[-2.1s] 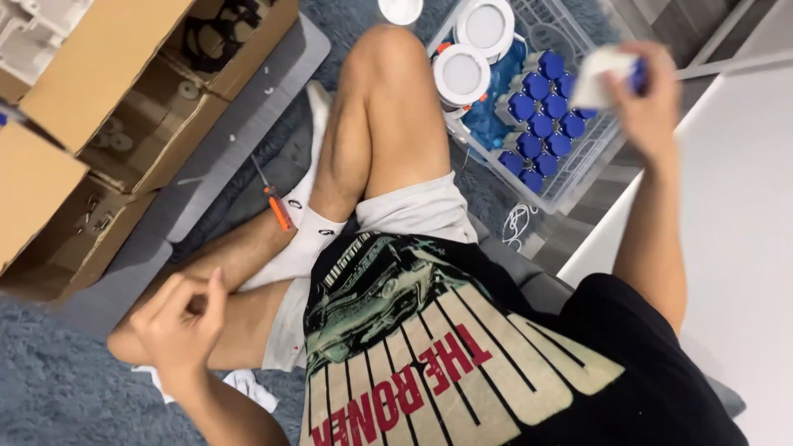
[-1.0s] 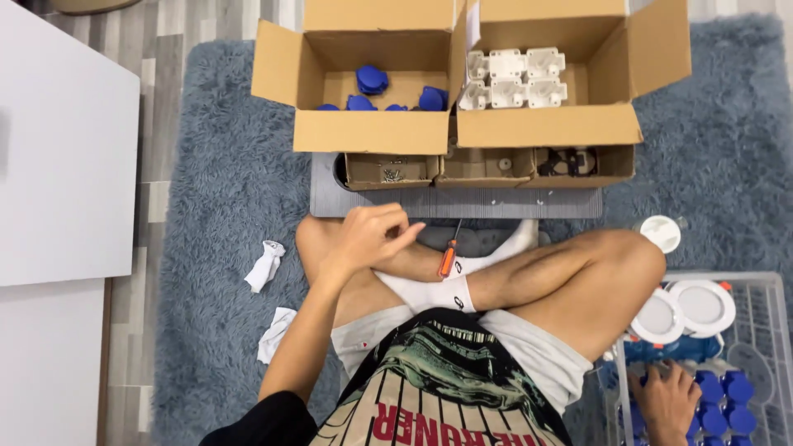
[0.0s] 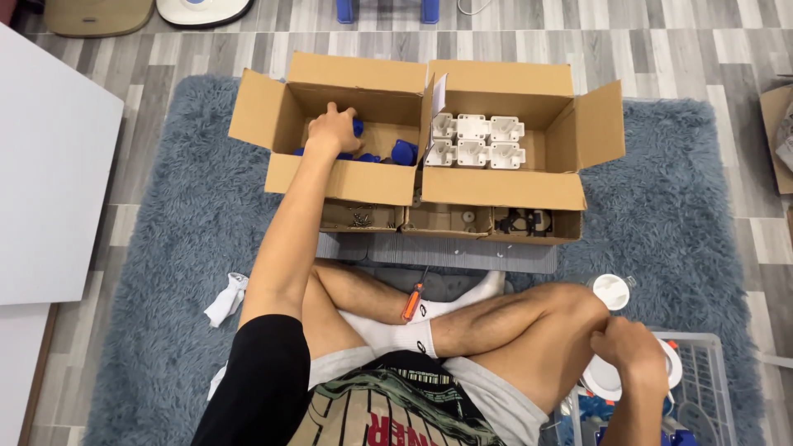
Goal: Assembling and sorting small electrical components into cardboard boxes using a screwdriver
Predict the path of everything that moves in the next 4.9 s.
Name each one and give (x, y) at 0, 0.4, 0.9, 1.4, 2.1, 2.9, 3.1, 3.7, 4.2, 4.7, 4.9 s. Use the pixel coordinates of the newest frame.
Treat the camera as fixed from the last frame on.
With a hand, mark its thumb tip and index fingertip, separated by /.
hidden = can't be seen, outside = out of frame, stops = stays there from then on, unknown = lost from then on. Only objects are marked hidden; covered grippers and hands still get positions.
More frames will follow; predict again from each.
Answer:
blue socket with flip cap: (354, 128) (351, 133) (338, 134) (369, 248) (397, 257) (411, 253) (412, 254) (419, 242) stops
black rubber gasket: hidden hidden hidden hidden hidden (501, 216) (501, 216) (431, 247) (425, 253) (421, 254) (418, 249)
left hand: (353, 146)/(350, 115) (342, 142)/(346, 115) (355, 149)/(342, 116) (378, 258)/(366, 234) (396, 276)/(397, 248) (407, 268)/(411, 245) (409, 268)/(412, 245) (416, 266)/(411, 234) (405, 257)/(411, 252) (407, 258)/(409, 259) (404, 250)/(408, 253)
right hand: (608, 343)/(604, 340) (585, 303)/(592, 298) (513, 218)/(513, 214) (494, 205)/(520, 217) (518, 222)/(532, 217) (513, 226)/(511, 210) (513, 230)/(510, 216) (452, 255)/(454, 240) (428, 260)/(426, 245) (434, 259)/(430, 260) (430, 252)/(427, 252)

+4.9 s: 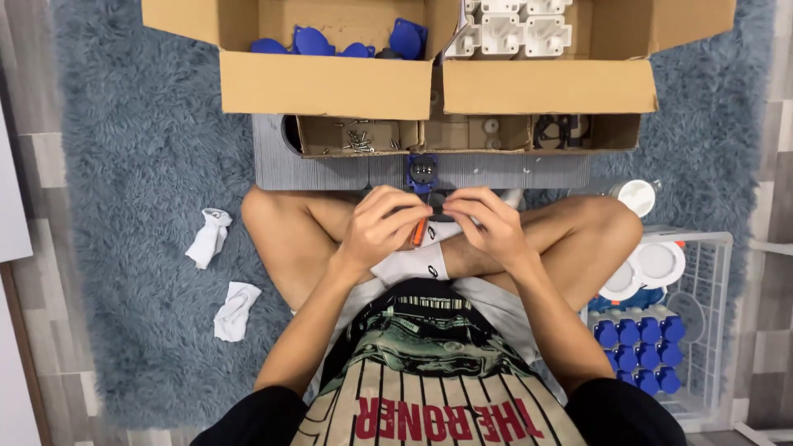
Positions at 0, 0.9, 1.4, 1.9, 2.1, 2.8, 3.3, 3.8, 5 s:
blue socket with flip cap: (421, 171) (425, 183) (424, 184) (424, 184) (424, 182) (427, 183) (427, 184) (428, 183) (410, 202)
black rubber gasket: (437, 204) (425, 178) (424, 183) (425, 185) (424, 185) (425, 187) (425, 187) (426, 187) (408, 210)
white plastic socket housing: (546, 36) (546, 36) (546, 36) (546, 36) (546, 36) (546, 36) (546, 36) (546, 36) (553, 55)
left hand: (422, 209)/(427, 212) (409, 185)/(416, 188) (412, 189)/(419, 191) (412, 194)/(414, 196) (411, 198)/(412, 199) (431, 211)/(412, 174) (430, 209)/(413, 174) (430, 209)/(413, 175) (420, 235)/(393, 190)
right hand: (450, 206)/(447, 206) (441, 186)/(437, 183) (440, 190)/(437, 189) (442, 195)/(438, 195) (442, 197)/(437, 195) (446, 198)/(439, 197) (445, 198)/(440, 197) (446, 201)/(441, 199) (569, 63)/(574, 53)

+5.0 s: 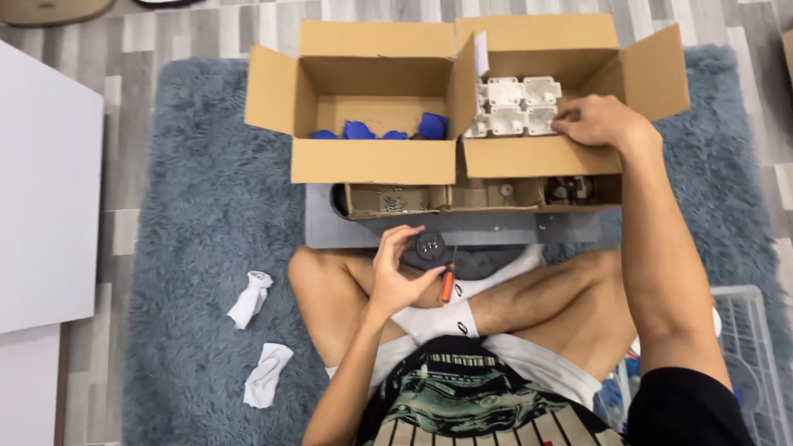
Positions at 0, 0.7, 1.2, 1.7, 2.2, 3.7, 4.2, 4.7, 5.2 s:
blue socket with flip cap: (429, 247) (401, 249) (385, 264) (390, 288) (398, 303) (445, 325) (449, 323) (453, 312) (452, 313)
black rubber gasket: (429, 247) (401, 249) (385, 264) (391, 287) (398, 304) (449, 323) (452, 321) (456, 310) (452, 313)
white plastic socket housing: (543, 120) (565, 103) (578, 157) (525, 233) (499, 267) (461, 238) stops
left hand: (440, 269)/(415, 229) (414, 280)/(379, 235) (400, 293)/(363, 250) (406, 314)/(368, 274) (418, 329)/(374, 287) (458, 352)/(424, 303) (461, 347)/(429, 302) (465, 340)/(432, 294) (462, 340)/(429, 296)
right hand: (557, 125)/(560, 118) (583, 132)/(586, 101) (589, 187)/(606, 173) (539, 263)/(556, 246) (504, 290)/(521, 277) (458, 352)/(456, 350) (457, 347)/(459, 345) (454, 336)/(457, 334) (456, 337)/(455, 336)

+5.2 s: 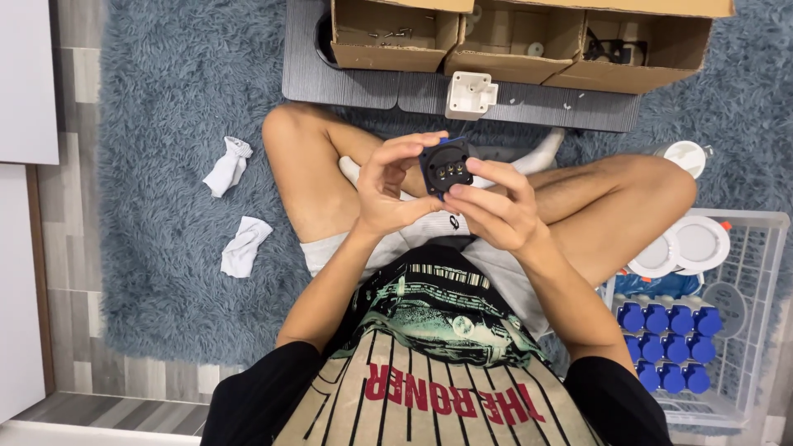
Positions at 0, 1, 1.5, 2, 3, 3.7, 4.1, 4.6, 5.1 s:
blue socket with flip cap: (447, 168) (455, 127) (475, 113) (471, 105) (464, 107) (462, 109) (460, 113) (448, 104) (441, 110)
white plastic socket housing: (470, 95) (473, 112) (482, 130) (473, 129) (455, 127) (466, 130) (461, 132) (446, 124) (438, 130)
left hand: (455, 205)/(423, 146) (462, 144)/(461, 97) (479, 136)/(485, 89) (476, 129)/(482, 84) (476, 122)/(474, 92) (482, 130)/(472, 96) (478, 131)/(470, 95) (467, 126)/(459, 91) (459, 129)/(451, 94)
right hand: (449, 196)/(448, 194) (470, 135)/(489, 100) (472, 129)/(492, 93) (470, 128)/(493, 93) (469, 132)/(490, 95) (525, 109)/(525, 97) (525, 107)/(536, 92) (528, 105)/(529, 93) (488, 112)/(485, 108)

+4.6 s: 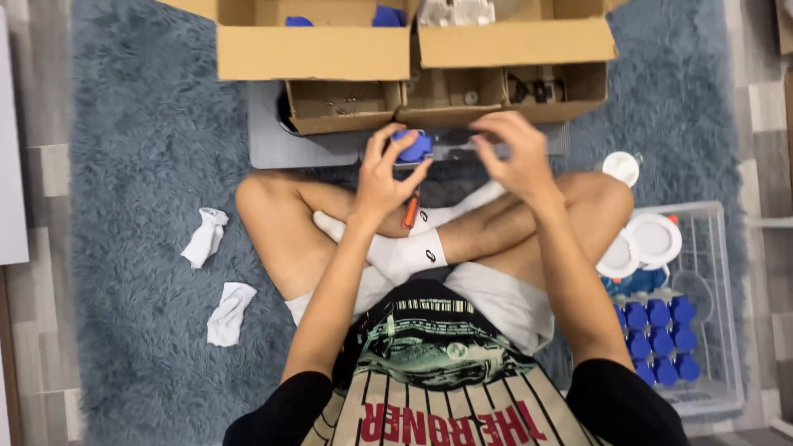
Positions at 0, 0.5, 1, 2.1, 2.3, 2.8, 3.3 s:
small whitish round grommet: hidden hidden hidden hidden hidden (426, 79) (463, 102)
right hand: (477, 137)/(476, 127) (447, 147)/(443, 145) (467, 137)/(468, 139) (422, 97)/(425, 74) (428, 97)/(429, 74) (430, 95)/(431, 73) (462, 111)/(457, 88)

